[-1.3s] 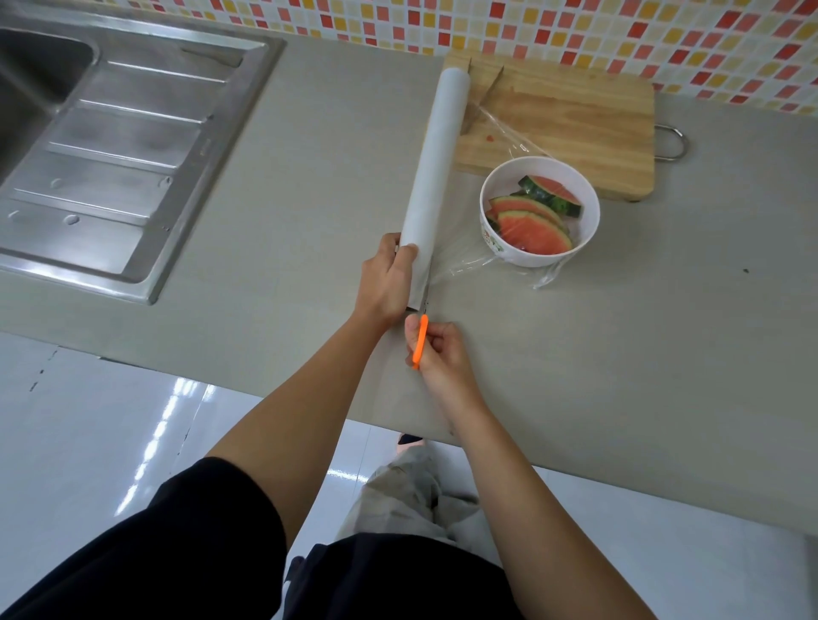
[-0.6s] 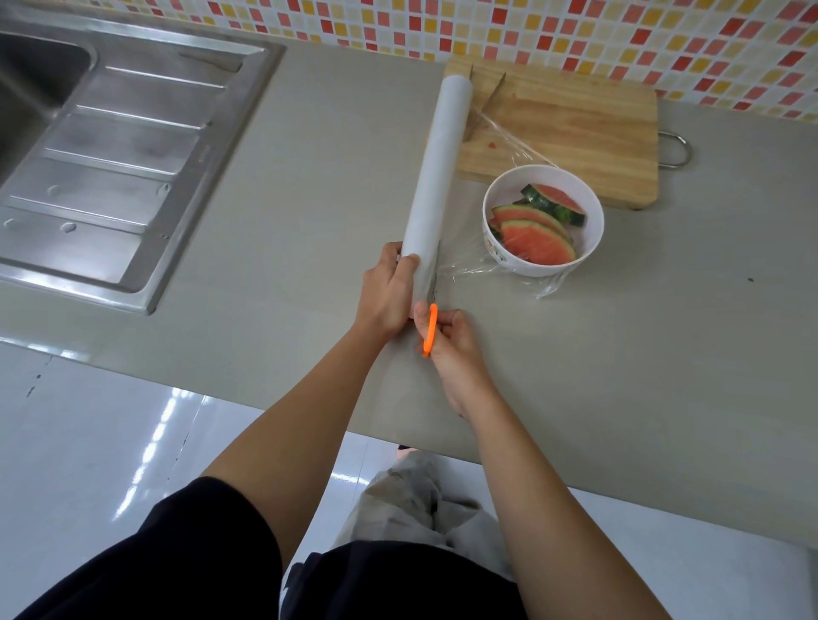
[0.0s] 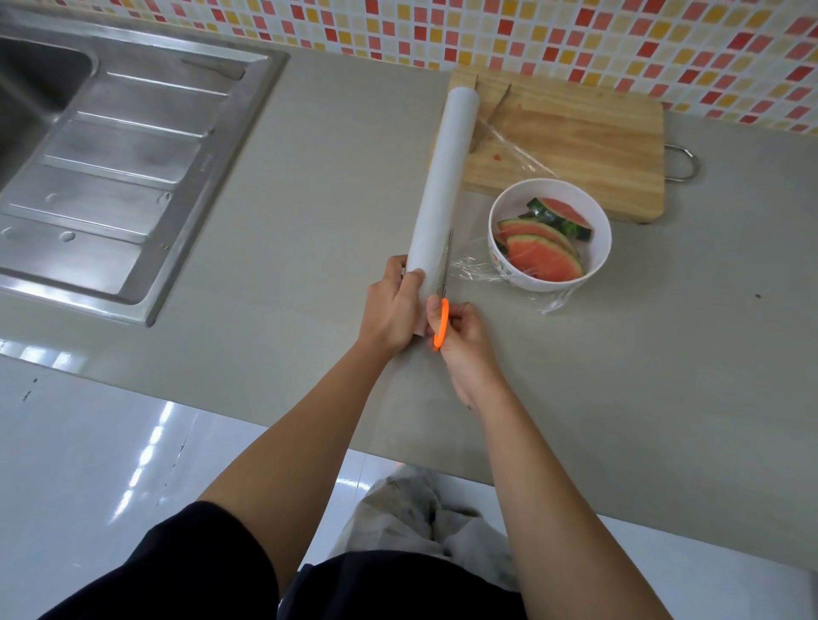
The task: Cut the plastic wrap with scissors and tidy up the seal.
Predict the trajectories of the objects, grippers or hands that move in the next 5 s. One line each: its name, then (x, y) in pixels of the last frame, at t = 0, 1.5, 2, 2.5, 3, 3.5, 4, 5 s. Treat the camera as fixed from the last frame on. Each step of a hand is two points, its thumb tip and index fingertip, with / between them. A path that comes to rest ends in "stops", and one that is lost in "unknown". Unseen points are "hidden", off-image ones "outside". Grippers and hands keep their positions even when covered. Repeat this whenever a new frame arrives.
roll of plastic wrap: (440, 202) (438, 214) (431, 227) (421, 239) (401, 239) (397, 225) (396, 221) (369, 222)
orange-handled scissors: (445, 298) (458, 242) (460, 227) (460, 208) (455, 197) (438, 228) (441, 182) (444, 152)
left hand: (415, 271)/(421, 271) (410, 286)/(417, 276) (401, 297)/(414, 288) (386, 308)/(401, 302) (369, 302)/(384, 300) (363, 282)/(376, 289) (361, 279)/(377, 281) (332, 281)/(354, 288)
right hand: (428, 295)/(432, 314) (440, 235)/(440, 263) (442, 219)/(436, 243) (444, 195)/(446, 232) (441, 185)/(446, 220) (419, 211)/(424, 249) (427, 160)/(426, 203) (429, 132)/(433, 168)

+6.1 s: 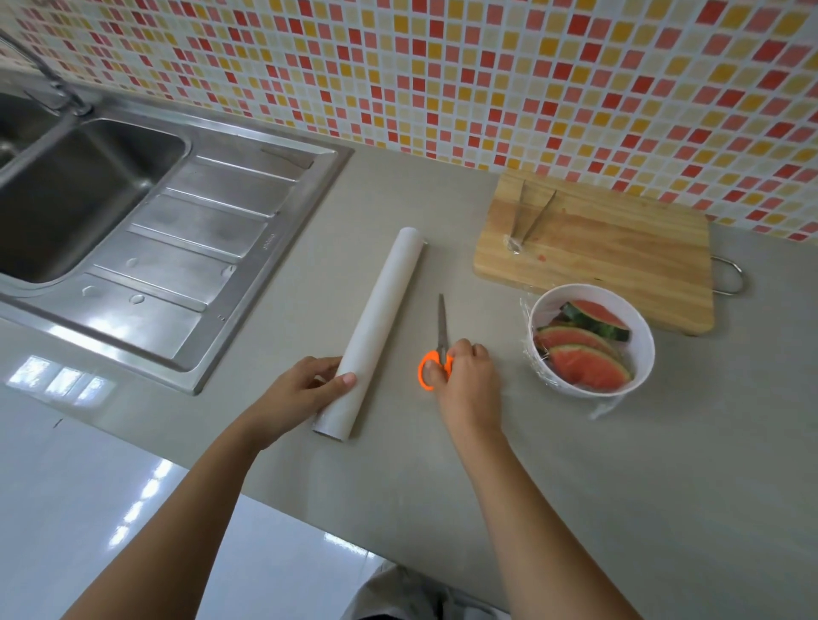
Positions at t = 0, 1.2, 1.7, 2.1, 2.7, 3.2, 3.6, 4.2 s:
white bowl of watermelon slices: (591, 340) (585, 340) (572, 392) stops
clear sheet of plastic wrap: (584, 337) (580, 338) (572, 388) (577, 389) (573, 385) stops
left hand: (353, 375)/(358, 377) (505, 319)/(542, 347) (521, 329)/(534, 362) (531, 349)/(537, 362) (529, 310)/(527, 336) (506, 293)/(515, 324) (503, 289)/(520, 321) (511, 303)/(528, 332)
right hand: (440, 357)/(453, 362) (684, 306)/(628, 320) (691, 375)/(614, 406) (626, 327)/(600, 360) (628, 319)/(598, 353) (643, 329)/(621, 334) (648, 333)/(623, 332) (672, 313)/(613, 340)

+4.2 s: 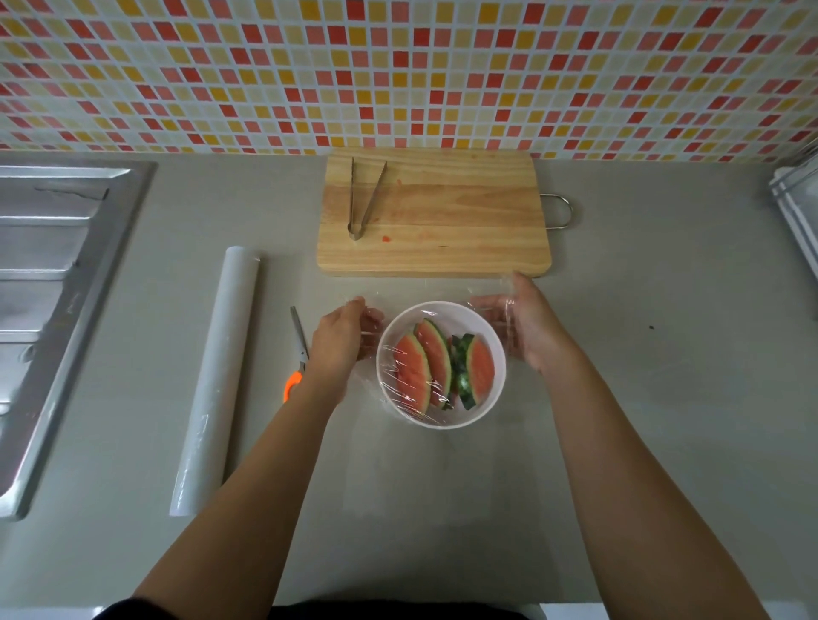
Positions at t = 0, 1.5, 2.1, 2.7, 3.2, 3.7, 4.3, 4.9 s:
left hand: (358, 300)/(384, 323) (382, 306)/(393, 320) (373, 294)/(394, 317) (380, 328)/(387, 322) (391, 321)/(382, 313) (396, 327)/(404, 320) (392, 325)/(407, 318) (388, 342)/(387, 328)
right hand: (506, 267)/(461, 308) (493, 293)/(475, 305) (487, 283)/(467, 291) (491, 317)/(499, 286) (498, 316)/(503, 281) (495, 317)/(501, 281) stops

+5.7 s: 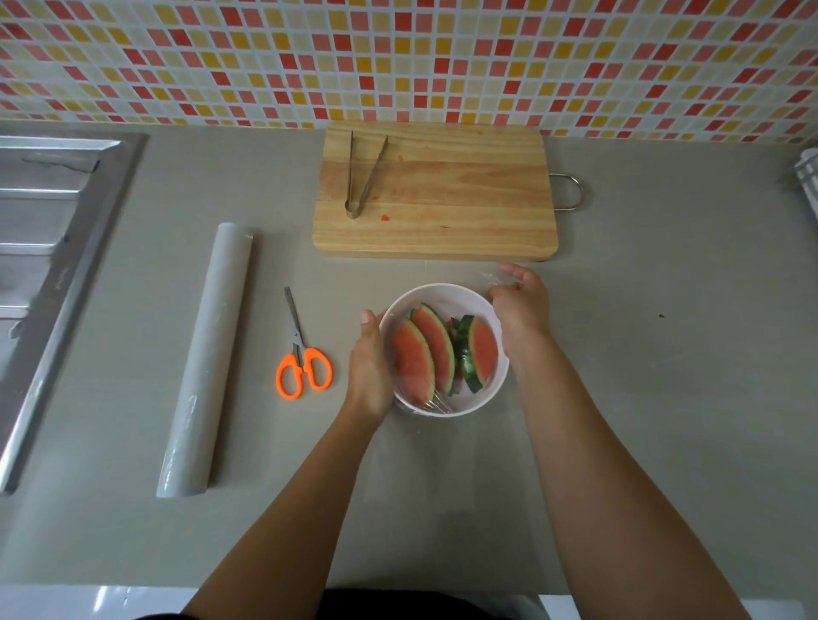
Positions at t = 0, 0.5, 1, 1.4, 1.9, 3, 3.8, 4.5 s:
white bowl of watermelon slices: (442, 350) (444, 351) (455, 377) stops
clear sheet of plastic wrap: (442, 348) (445, 347) (456, 371) (456, 367) (454, 373) stops
left hand: (365, 311)/(412, 312) (403, 265)/(442, 277) (382, 284)/(431, 311) (460, 288)/(455, 316) (420, 298)/(435, 322) (409, 277)/(422, 305) (425, 309)/(426, 315) (426, 309)/(431, 302)
right hand: (497, 300)/(501, 266) (492, 293)/(495, 264) (485, 262)/(479, 268) (499, 239)/(480, 265) (480, 319)/(483, 343) (483, 307)/(488, 336) (493, 302)/(486, 304) (504, 330)/(495, 297)

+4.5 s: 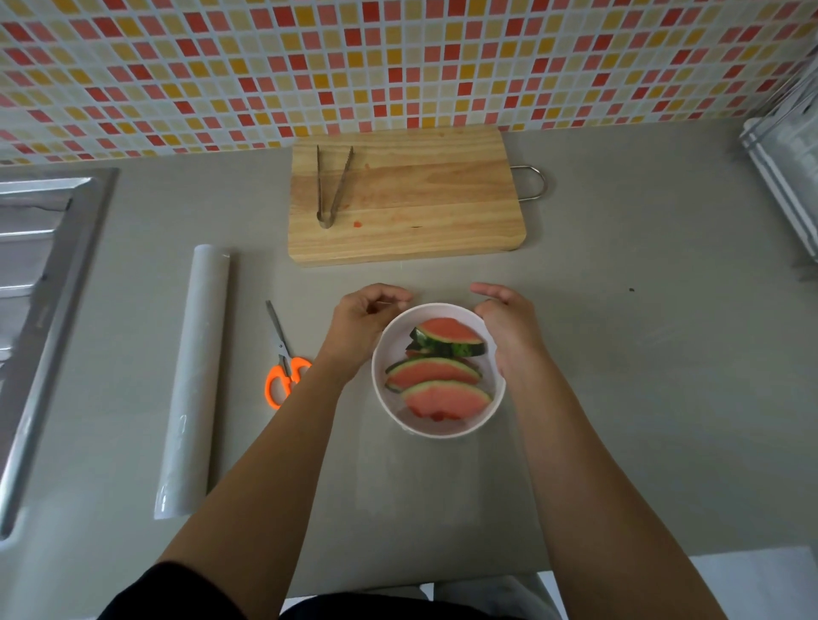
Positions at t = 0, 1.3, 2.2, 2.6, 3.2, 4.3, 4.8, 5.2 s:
left hand: (404, 307)/(409, 300) (334, 313)/(351, 304) (367, 301)/(402, 325) (376, 308)/(397, 337) (377, 310)/(398, 340) (363, 311)/(416, 321) (371, 304)/(402, 331) (375, 306)/(412, 331)
right hand: (482, 319)/(470, 288) (472, 317)/(466, 288) (479, 318)/(465, 295) (494, 315)/(477, 297) (489, 308)/(460, 297) (503, 283)/(437, 311) (491, 280)/(446, 322) (475, 268)/(423, 318)

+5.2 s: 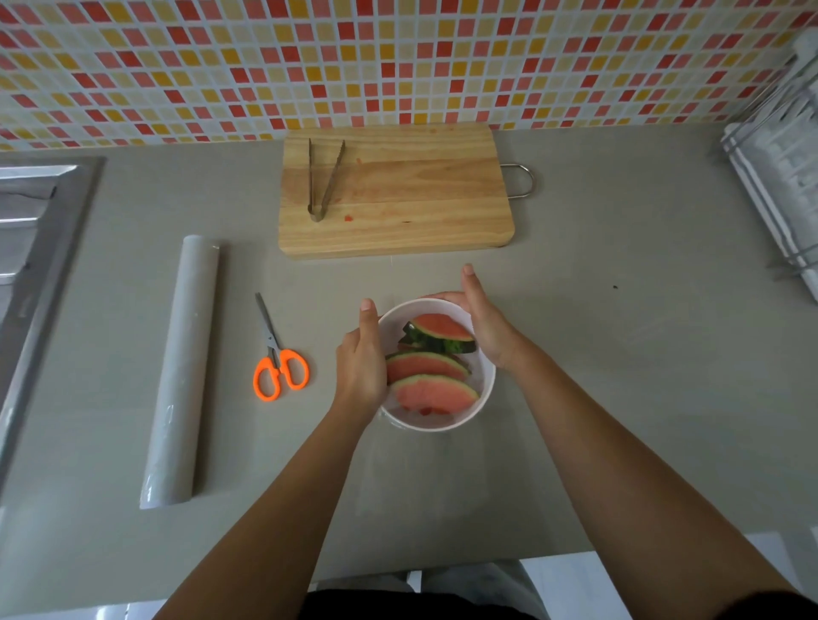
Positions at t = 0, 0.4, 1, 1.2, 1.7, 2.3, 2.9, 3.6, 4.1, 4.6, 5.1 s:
left hand: (364, 298)/(400, 325) (364, 298)/(391, 331) (357, 301)/(390, 328) (349, 301)/(402, 325) (348, 324)/(395, 315) (357, 323)/(396, 318) (342, 339)/(387, 325) (317, 340)/(358, 332) (332, 299)/(374, 294) (394, 305)/(402, 331) (399, 312)/(402, 317)
right hand: (463, 263)/(411, 311) (456, 264)/(448, 331) (455, 266)/(433, 328) (487, 268)/(442, 282) (516, 332)/(468, 313) (503, 326)/(458, 337) (572, 308)/(544, 290) (529, 371)/(502, 335) (520, 356)/(497, 326) (445, 300)/(445, 324) (423, 325)/(423, 330)

